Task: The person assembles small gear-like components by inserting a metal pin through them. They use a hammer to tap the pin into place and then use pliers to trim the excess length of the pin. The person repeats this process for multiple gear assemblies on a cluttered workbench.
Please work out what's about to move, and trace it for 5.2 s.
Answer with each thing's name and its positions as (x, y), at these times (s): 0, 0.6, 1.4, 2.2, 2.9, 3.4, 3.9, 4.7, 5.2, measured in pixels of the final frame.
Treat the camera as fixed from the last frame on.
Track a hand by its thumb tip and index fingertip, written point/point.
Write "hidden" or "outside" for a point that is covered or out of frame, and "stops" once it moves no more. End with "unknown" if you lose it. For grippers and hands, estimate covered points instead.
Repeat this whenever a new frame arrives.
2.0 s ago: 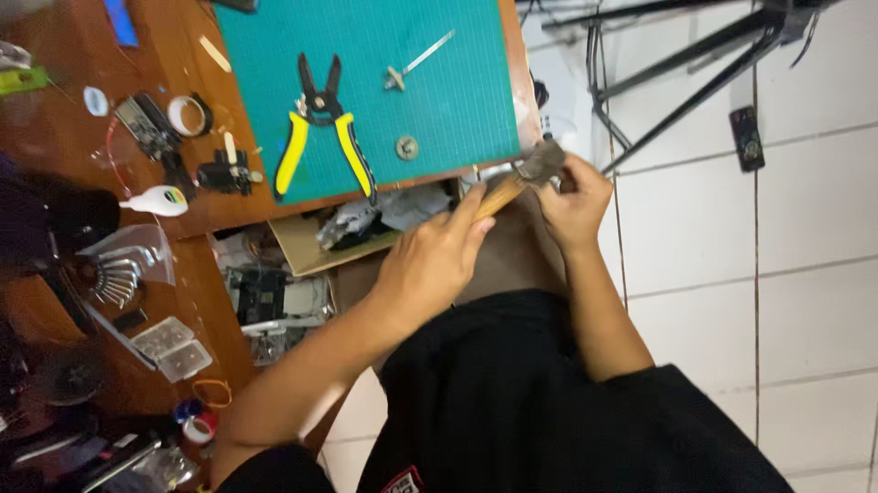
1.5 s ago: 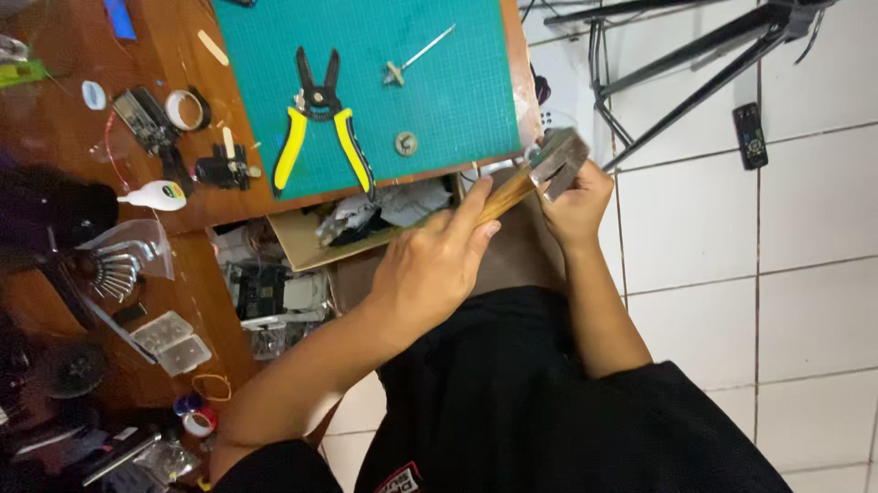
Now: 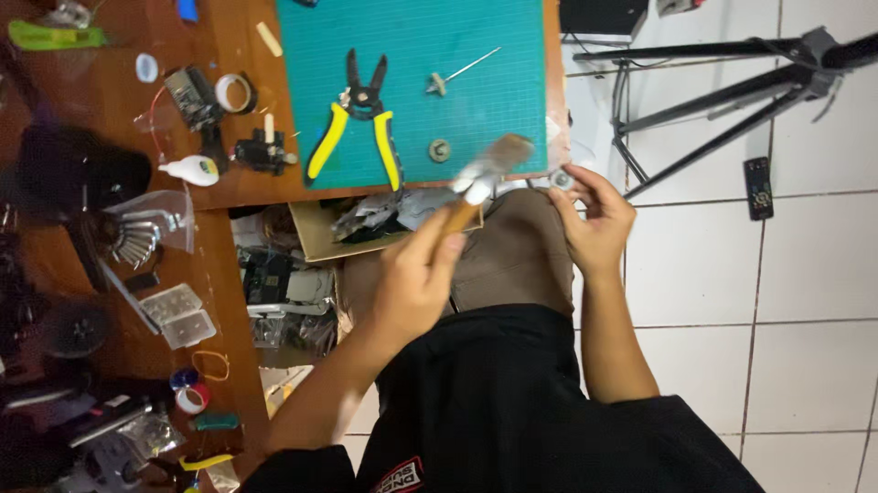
claw hammer with wooden handle: (460, 216) (358, 95) (343, 103) (376, 134) stops
gray gear on metal pin: (560, 179) (593, 211) hidden (418, 307) (394, 380) (397, 325) (394, 221) (497, 203) (485, 171)
left hand: (455, 233)/(448, 201) (374, 92)/(346, 64) (359, 75)/(345, 44) (377, 347)/(366, 334) (360, 416)/(350, 418) (370, 343)/(359, 342) (307, 267)/(302, 263) (361, 202)/(355, 198) (389, 163)/(369, 130)
right hand: (552, 192)/(568, 167) (600, 220)/(586, 200) (651, 352)/(658, 312) (420, 326)/(415, 293) (390, 406)/(372, 378) (396, 351)/(394, 320) (378, 229)/(371, 208) (482, 196)/(475, 193) (463, 168)/(469, 158)

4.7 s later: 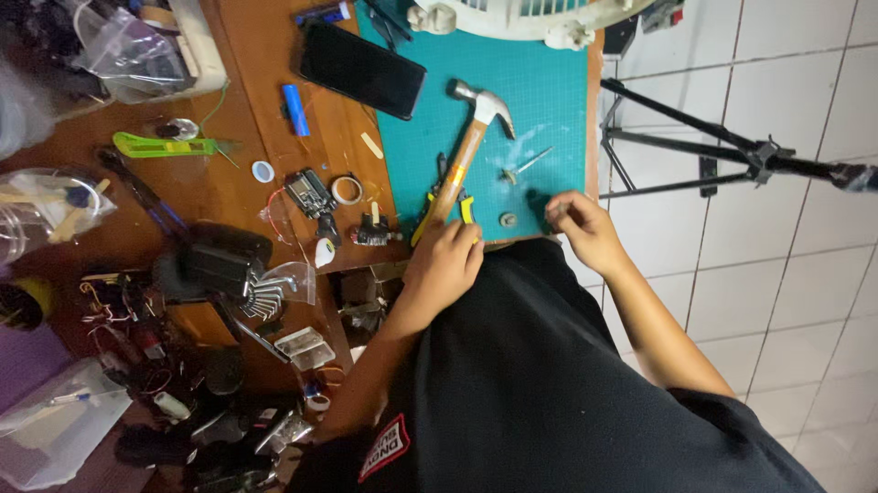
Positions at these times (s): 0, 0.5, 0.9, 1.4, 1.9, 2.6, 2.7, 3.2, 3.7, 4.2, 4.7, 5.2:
claw hammer with wooden handle: (461, 162) (461, 162) (461, 162) (461, 162) (461, 162) (461, 162) (461, 162) (461, 162) (468, 156) (451, 155) (411, 280) (411, 280)
yellow-handled wire stripper pliers: (449, 200) (449, 200) (449, 200) (449, 200) (449, 200) (449, 200) (449, 200) (449, 200) (461, 208) (498, 246) (436, 340) (437, 421)
gray gear on metal pin: (560, 212) (554, 186) (538, 196) hidden hidden hidden hidden hidden (559, 184) stops
beige gear on metal pin: (512, 175) (512, 175) (512, 175) (512, 177) (517, 194) (512, 204) (510, 205) (522, 192) (539, 212) (556, 233) (494, 295) (475, 293)
left hand: (481, 242)/(475, 238) (476, 184)/(461, 156) (473, 182)/(456, 155) (479, 177)/(457, 150) (512, 199)/(512, 195) (498, 204)/(503, 204) (493, 204)/(500, 204) (468, 198)/(461, 187) (451, 227)/(434, 213) (437, 225)/(422, 211) (408, 286)/(430, 265) (443, 376)/(439, 315)
right hand: (554, 214)/(548, 210) (541, 190)/(545, 180) (530, 207)/(536, 186) (528, 177)/(522, 165) (526, 204)/(528, 188) (504, 222)/(513, 198) (502, 223)/(511, 199) (504, 218)/(518, 203) (470, 219)/(491, 213) (541, 255)/(557, 248) (481, 312)/(487, 310) (468, 323)/(463, 303)

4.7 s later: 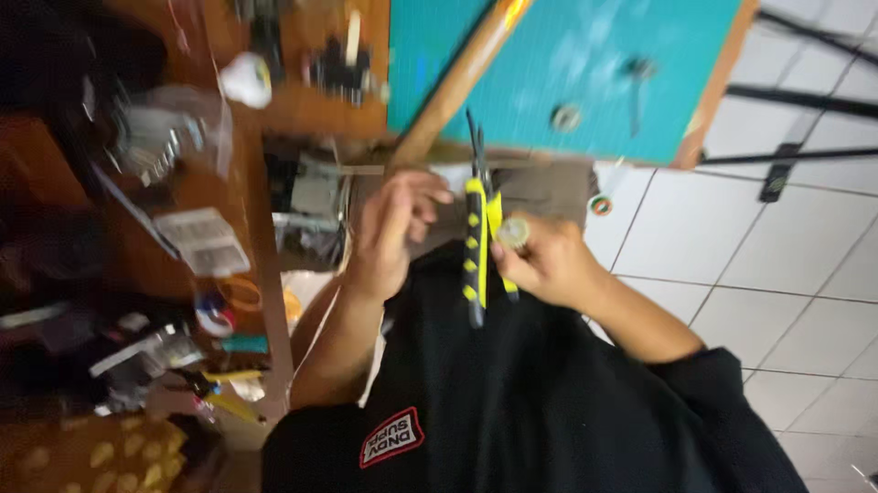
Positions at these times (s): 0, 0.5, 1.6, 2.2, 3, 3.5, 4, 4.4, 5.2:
yellow-handled wire stripper pliers: (484, 212) (419, 409) (413, 344) (410, 327) (395, 327) (409, 329) (421, 317) (426, 317) (435, 306)
beige gear on metal pin: (513, 233) (482, 235) (482, 156) (475, 208) (479, 216) (486, 218) (490, 206) (490, 213) (485, 214)
left hand: (406, 191)/(438, 176) (422, 330)/(430, 253) (440, 278)/(410, 254) (458, 272)/(424, 230) (463, 279)/(433, 235) (471, 279)/(444, 239) (477, 279)/(450, 236) (477, 281)/(455, 238) (477, 283)/(466, 242)
right hand: (495, 249)/(503, 249) (466, 270)/(465, 243) (488, 171)/(488, 167) (478, 224)/(472, 223) (482, 227)/(480, 225) (491, 234)/(496, 232) (489, 222)/(497, 230) (489, 233)/(487, 227) (483, 234)/(491, 233)

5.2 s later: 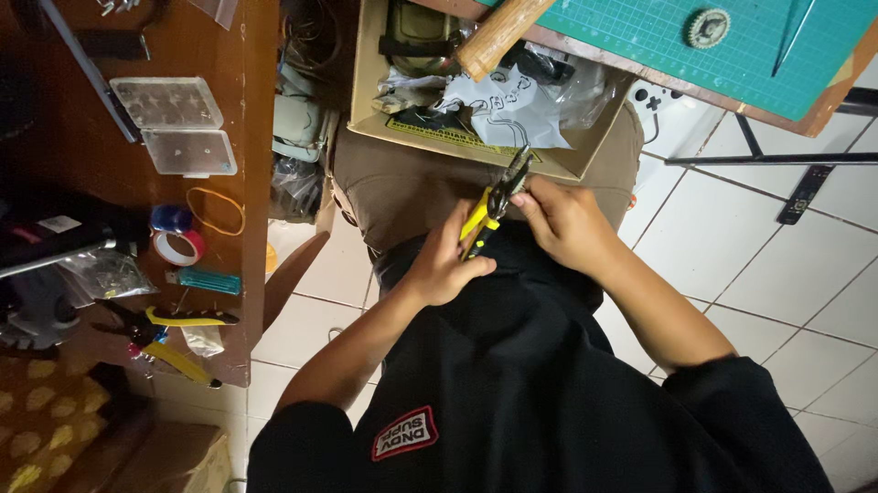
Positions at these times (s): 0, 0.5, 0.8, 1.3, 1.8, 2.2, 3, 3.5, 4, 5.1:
yellow-handled wire stripper pliers: (492, 208) (492, 210) (494, 213) (488, 221) (489, 236) (490, 237) (490, 243) (490, 243) (493, 249) (486, 235)
beige gear on metal pin: (520, 178) (521, 185) (524, 180) (532, 186) (541, 186) (549, 198) (548, 203) (546, 203) (553, 197) (578, 172)
left hand: (491, 265)/(484, 216) (487, 263)/(469, 198) (490, 268)/(475, 201) (480, 269)/(470, 207) (476, 278)/(468, 235) (472, 281)/(463, 241) (474, 289)/(468, 244) (476, 290)/(469, 244) (481, 297)/(474, 264) (486, 280)/(487, 236)
right hand: (516, 199)/(524, 201) (517, 202)/(521, 198) (523, 202)/(524, 202) (537, 196)/(533, 200) (540, 192)/(531, 182) (554, 199)/(539, 192) (562, 183)/(540, 208) (560, 185)/(541, 211) (553, 205)/(547, 193) (601, 179)/(582, 176)

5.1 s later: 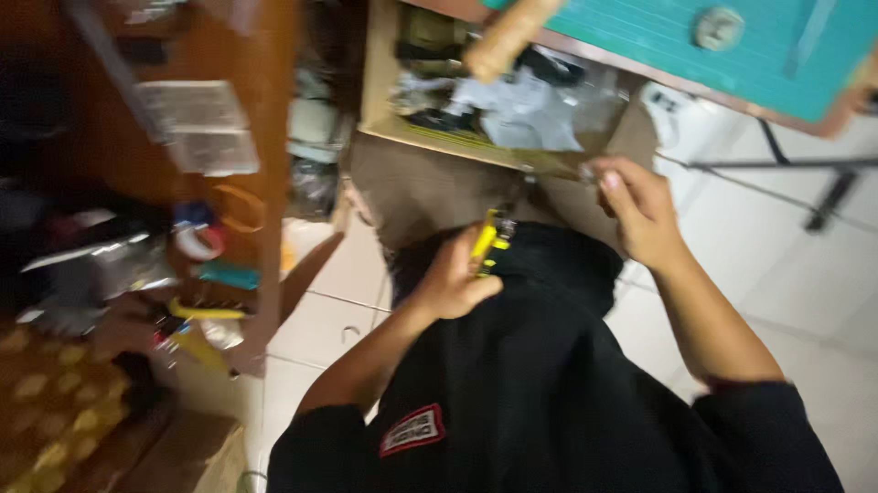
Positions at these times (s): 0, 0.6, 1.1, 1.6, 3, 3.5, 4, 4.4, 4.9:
beige gear on metal pin: (587, 173) (553, 197) (557, 196) (559, 209) (541, 209) (537, 211) (534, 209) stops
left hand: (494, 280)/(495, 236) (489, 282)/(473, 216) (487, 263)/(477, 212) (487, 275)/(480, 220) (497, 280)/(484, 204) (507, 279)/(497, 234) (505, 278)/(491, 219) (503, 277)/(485, 218) (498, 283)/(481, 216)
right hand: (610, 179)/(591, 177) (556, 209)/(548, 186) (553, 210)/(553, 183) (550, 225)/(546, 199) (540, 233)/(554, 207) (538, 228)/(547, 206) (532, 223)/(540, 224) (534, 228)/(542, 227) (537, 233)/(547, 227)

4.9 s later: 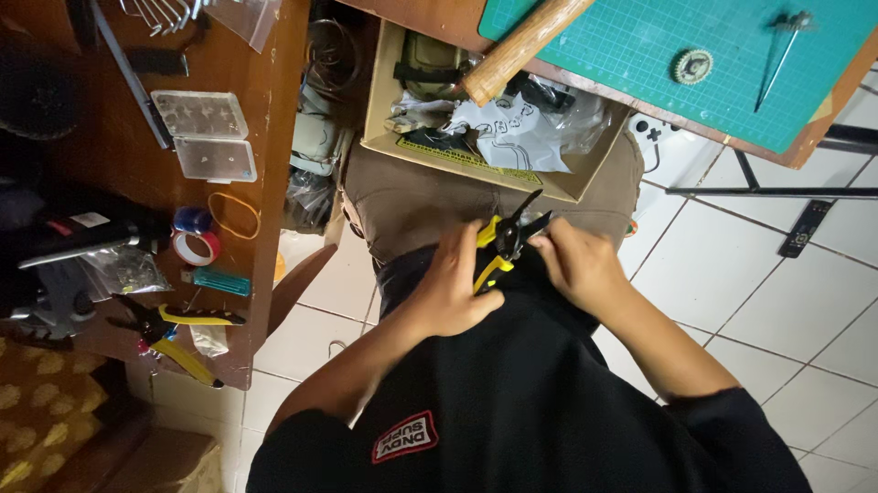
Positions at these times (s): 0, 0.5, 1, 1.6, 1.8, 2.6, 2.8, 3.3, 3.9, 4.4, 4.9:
yellow-handled wire stripper pliers: (502, 241) (496, 245) (499, 250) (507, 255) (509, 253) (467, 219) (489, 235) (502, 251) (440, 237) (488, 251) (469, 235)
beige gear on metal pin: (529, 223) (531, 223) (532, 225) (541, 225) (547, 219) (545, 210) (546, 211) (548, 206) (568, 210) (554, 215) (556, 204)
left hand: (495, 289)/(480, 222) (485, 292)/(479, 228) (489, 299)/(486, 229) (500, 311)/(501, 248) (504, 306)/(507, 258) (492, 283)/(496, 228) (491, 289)/(482, 226) (504, 291)/(491, 257) (461, 267)/(453, 241) (482, 286)/(468, 249) (471, 267)/(464, 253)
right hand: (534, 240)/(544, 235) (543, 239)/(548, 230) (551, 242)/(557, 234) (561, 240)/(566, 236) (563, 238)/(565, 231) (553, 221)/(549, 209) (555, 221)/(553, 209) (555, 216)/(555, 203) (571, 216)/(574, 205) stops

